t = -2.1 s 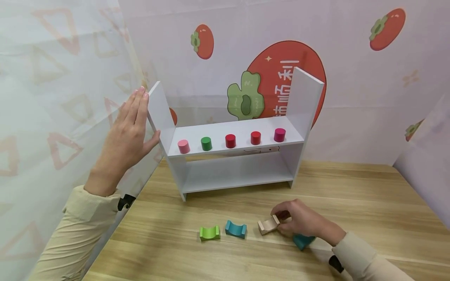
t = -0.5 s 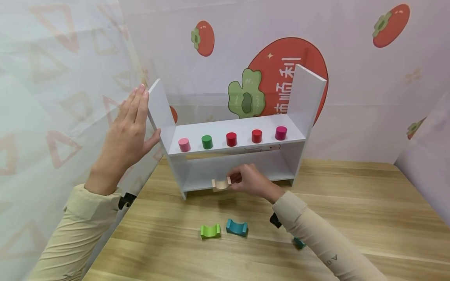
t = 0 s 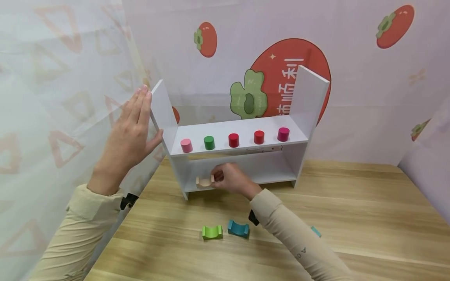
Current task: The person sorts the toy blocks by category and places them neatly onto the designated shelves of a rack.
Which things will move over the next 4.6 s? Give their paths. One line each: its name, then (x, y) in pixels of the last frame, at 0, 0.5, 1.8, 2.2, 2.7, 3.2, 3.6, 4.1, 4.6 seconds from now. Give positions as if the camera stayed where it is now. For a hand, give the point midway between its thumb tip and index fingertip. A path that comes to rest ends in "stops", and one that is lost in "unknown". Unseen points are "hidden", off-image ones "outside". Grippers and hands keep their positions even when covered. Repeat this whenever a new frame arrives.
natural wood arch block: (205, 182) (195, 184) stops
teal arch block: (238, 229) (238, 229) (238, 229) (238, 229) (238, 229) (238, 228) (237, 228) (235, 220) (231, 204)
right hand: (211, 183) (201, 184) (217, 190) (233, 208) (245, 223) (246, 233) (243, 232) (243, 223) (238, 205)

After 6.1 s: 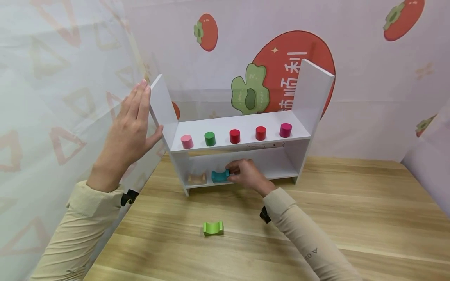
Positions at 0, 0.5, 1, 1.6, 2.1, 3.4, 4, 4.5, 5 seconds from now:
lime green arch block: (213, 228) (213, 228) (213, 228) (213, 228) (213, 228) (218, 223) (232, 203) (243, 187) (248, 175)
right hand: (226, 175) (227, 176) (229, 174) (222, 201) (222, 222) (223, 224) (239, 203) (249, 188) (254, 175)

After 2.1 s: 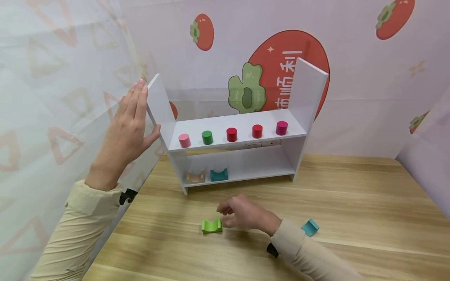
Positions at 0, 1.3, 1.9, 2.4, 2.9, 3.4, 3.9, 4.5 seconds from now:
lime green arch block: (212, 226) (216, 221) (230, 200) (240, 185) (245, 173) (241, 171) stops
right hand: (220, 220) (221, 222) (236, 201) (246, 186) (251, 173) (247, 170) (247, 171) (261, 177)

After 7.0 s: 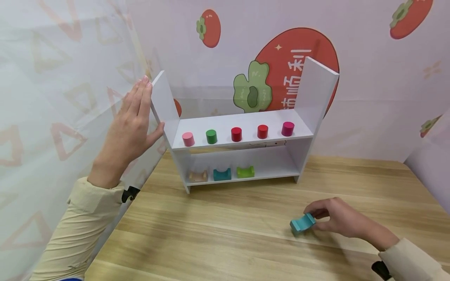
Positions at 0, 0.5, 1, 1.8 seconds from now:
teal arch block: (302, 224) (291, 200) (278, 182) (271, 170)
right hand: (309, 225) (298, 201) (285, 182) (277, 169)

